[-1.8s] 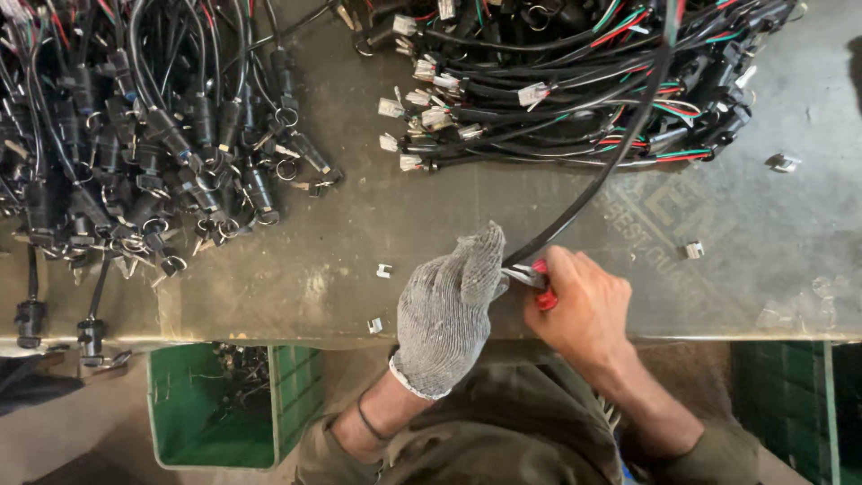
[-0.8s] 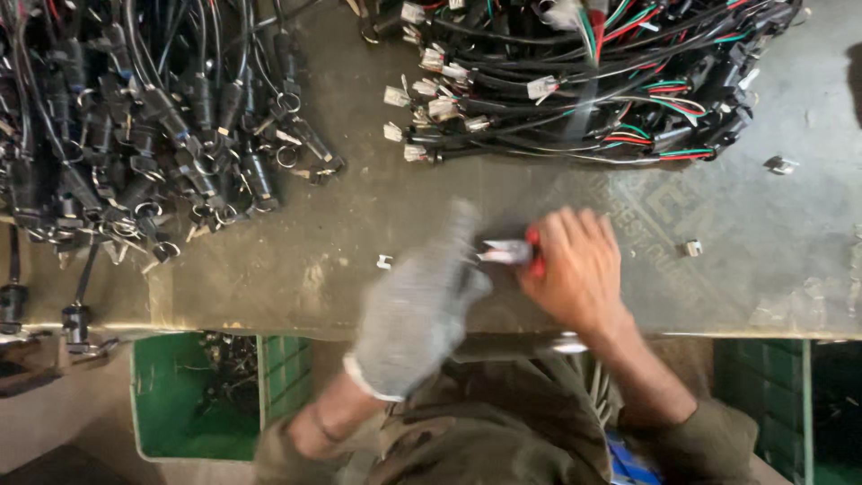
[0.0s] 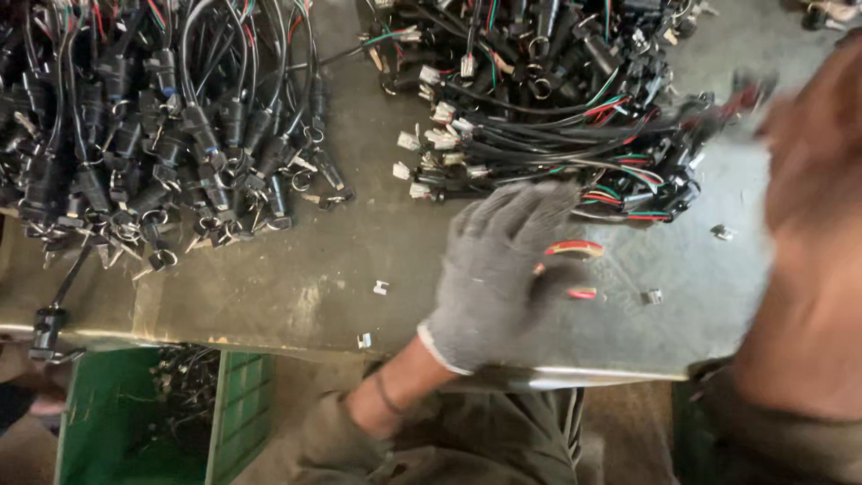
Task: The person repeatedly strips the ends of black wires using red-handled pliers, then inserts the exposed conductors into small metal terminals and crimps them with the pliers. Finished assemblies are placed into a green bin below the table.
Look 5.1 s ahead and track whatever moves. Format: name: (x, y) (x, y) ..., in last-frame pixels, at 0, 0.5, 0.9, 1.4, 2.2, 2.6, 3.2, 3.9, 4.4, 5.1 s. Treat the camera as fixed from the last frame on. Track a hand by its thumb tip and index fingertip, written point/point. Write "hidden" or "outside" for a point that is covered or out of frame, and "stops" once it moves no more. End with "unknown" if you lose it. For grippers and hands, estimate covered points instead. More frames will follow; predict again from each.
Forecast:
black key switch with cable: (741, 105) (649, 218) (595, 230) (461, 269) (485, 300) (440, 310) (390, 297) (406, 294) (448, 381) (477, 196)
left hand: (579, 278)/(562, 195) (549, 290)/(547, 267) (541, 341)/(538, 296) (471, 298)/(489, 279) (469, 304)/(494, 296) (489, 303)/(485, 281) (482, 315)/(480, 294) (486, 317)/(490, 298) (505, 380)/(517, 355) (497, 298)/(510, 275)
right hand: outside/(819, 122) (850, 99)/(774, 103) (604, 255)/(560, 266) (501, 311)/(502, 316) (653, 180)/(618, 174) (513, 308)/(501, 283) (498, 315)/(501, 283) (508, 314)/(497, 319) (506, 359)/(483, 343) (534, 314)/(530, 284)

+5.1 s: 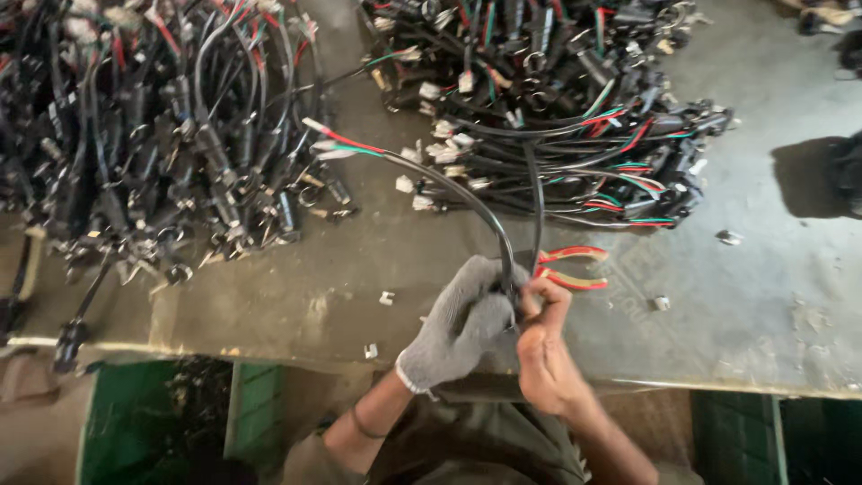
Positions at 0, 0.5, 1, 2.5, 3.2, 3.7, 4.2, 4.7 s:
red-handled pliers: (550, 265) (578, 272) (558, 294) (527, 310) (551, 285) (649, 252) stops
black key switch with cable: (474, 205) (458, 175) (565, 197) (540, 197) (517, 190) hidden hidden hidden
black key switch with cable: (537, 209) (537, 209) (537, 209) (537, 209) (537, 209) (530, 223) (495, 194) (553, 240)
left hand: (496, 306)/(509, 282) (473, 279)/(491, 271) (490, 309)/(506, 282) (490, 329)/(483, 270) (444, 299)/(440, 253) (517, 333)/(502, 289) (478, 309)/(485, 309) (461, 283)/(474, 262)
right hand: (535, 322)/(531, 291) (569, 290)/(598, 273) (548, 313)/(547, 282) (507, 324)/(528, 306) (548, 294)/(569, 284) (576, 266)/(603, 252) (529, 202)/(493, 228) (533, 312)/(525, 285)

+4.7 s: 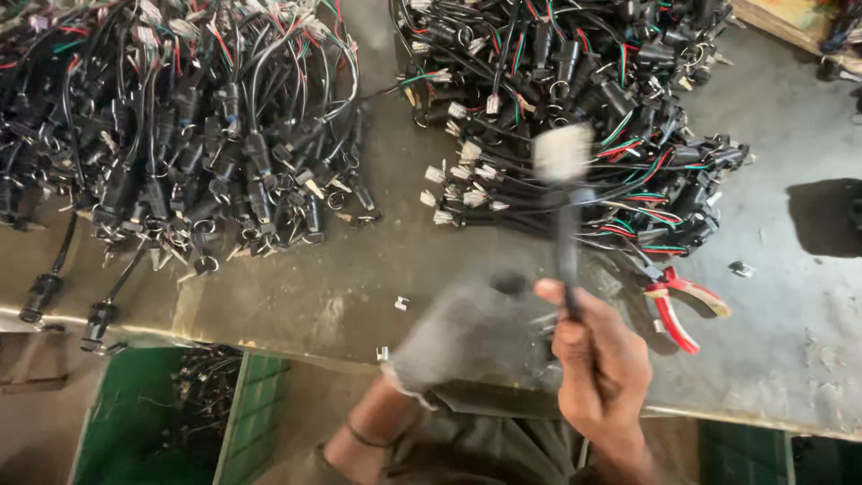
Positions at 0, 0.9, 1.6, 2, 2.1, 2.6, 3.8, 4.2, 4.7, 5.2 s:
red-handled pliers: (667, 288) (667, 288) (667, 288) (667, 288) (667, 288) (667, 288) (667, 288) (667, 288) (651, 288) (641, 321)
black key switch with cable: (568, 263) (626, 360) (460, 289) (426, 295) (421, 293) (419, 287) (421, 315) (457, 291) (485, 230) (553, 230)
left hand: (475, 297)/(489, 279) (560, 395)/(578, 376) (489, 308)/(494, 293) (496, 319)/(494, 297) (501, 322)/(492, 293) (513, 346)/(506, 316) (514, 359)/(525, 319) (519, 353)/(525, 348) (488, 308)/(499, 280) (515, 344)/(529, 318)
right hand: (545, 331)/(538, 304) (817, 307)/(746, 348) (538, 331)/(528, 308) (529, 332)/(518, 310) (528, 331)/(516, 311) (515, 348)/(506, 320) (506, 343)/(490, 337) (521, 362)/(499, 349) (597, 313)/(657, 279) (590, 345)/(587, 341)

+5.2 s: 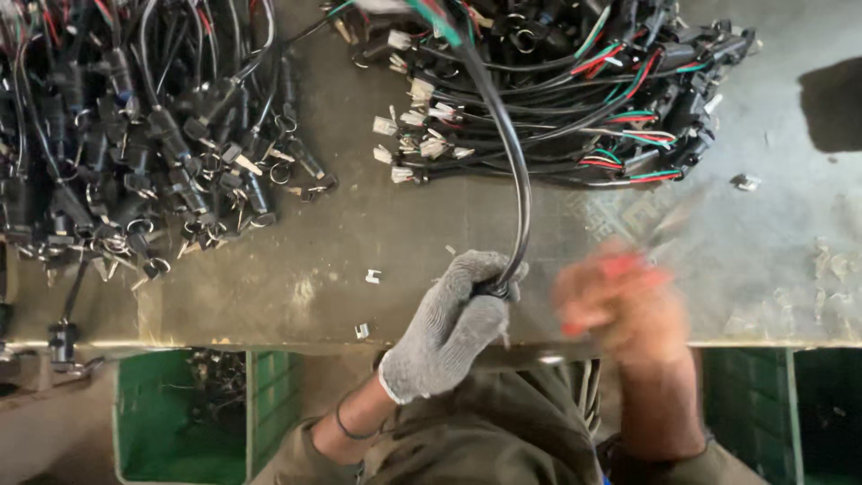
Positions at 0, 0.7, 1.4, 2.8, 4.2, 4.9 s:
red-handled pliers: (626, 267) (512, 277) (505, 299) (529, 236) stops
black key switch with cable: (519, 168) (510, 182) (558, 182) (181, 76) stops
black key switch with cable: hidden hidden hidden (826, 39) (606, 340) (405, 216)
left hand: (491, 304)/(506, 271) (495, 322)/(470, 245) (470, 302)/(467, 250) (549, 251)/(535, 168) (573, 347)/(579, 346) (445, 252)/(454, 231)
right hand: (577, 287)/(575, 282) (502, 288)/(512, 265) (487, 311)/(505, 284) (788, 59)/(758, 74) (764, 283)/(696, 272) (489, 272)/(495, 238)

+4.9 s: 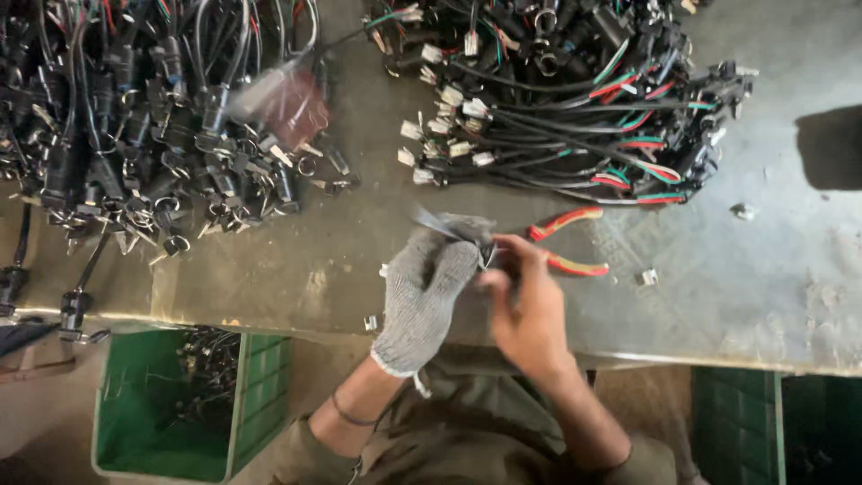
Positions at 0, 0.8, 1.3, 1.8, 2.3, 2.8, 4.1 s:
red-handled pliers: (545, 245) (545, 245) (545, 245) (545, 245) (545, 245) (587, 274) (523, 296)
black key switch with cable: (424, 218) (396, 282) (407, 254) (353, 317) (448, 152) (533, 170) (574, 190)
left hand: (462, 254)/(472, 235) (482, 306)/(485, 269) (492, 301)/(498, 266) (466, 343)/(481, 317) (470, 267)/(485, 236) (482, 296)/(504, 276) (483, 301)/(478, 246)
right hand: (499, 279)/(507, 247) (502, 311)/(493, 274) (501, 289)/(488, 299) (478, 334)/(459, 334) (498, 300)/(517, 250) (524, 294)/(521, 287) (516, 308)/(534, 294)

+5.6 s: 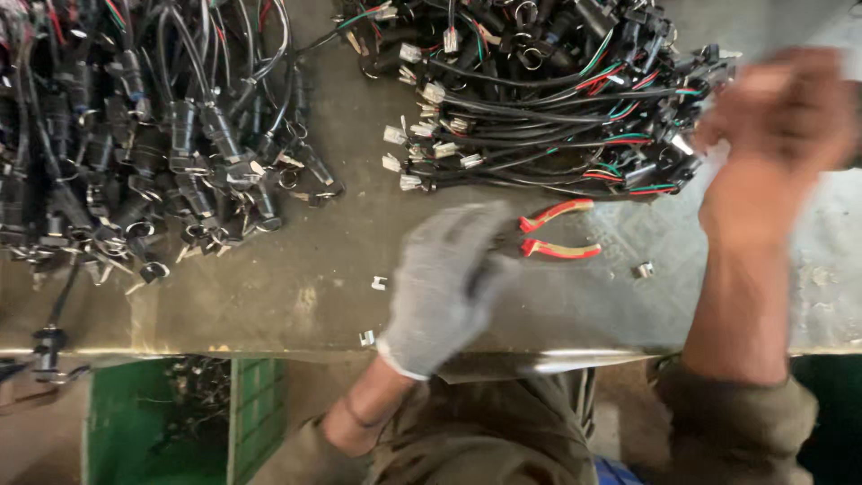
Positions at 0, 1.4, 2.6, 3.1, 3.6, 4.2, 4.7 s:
black key switch with cable: hidden (635, 310) (379, 257) (393, 307) (404, 279) (421, 215) (372, 266)
left hand: (511, 271)/(495, 202) (602, 369)/(587, 316) (486, 277)/(480, 254) (497, 300)/(485, 287) (504, 294)/(481, 253) (504, 309)/(499, 266) (496, 329)/(506, 312)
right hand: (729, 95)/(723, 87) outside/(764, 326) (508, 279)/(540, 250) (521, 289)/(518, 255) (522, 301)/(518, 264) (510, 294)/(500, 297) (508, 327)/(476, 312)

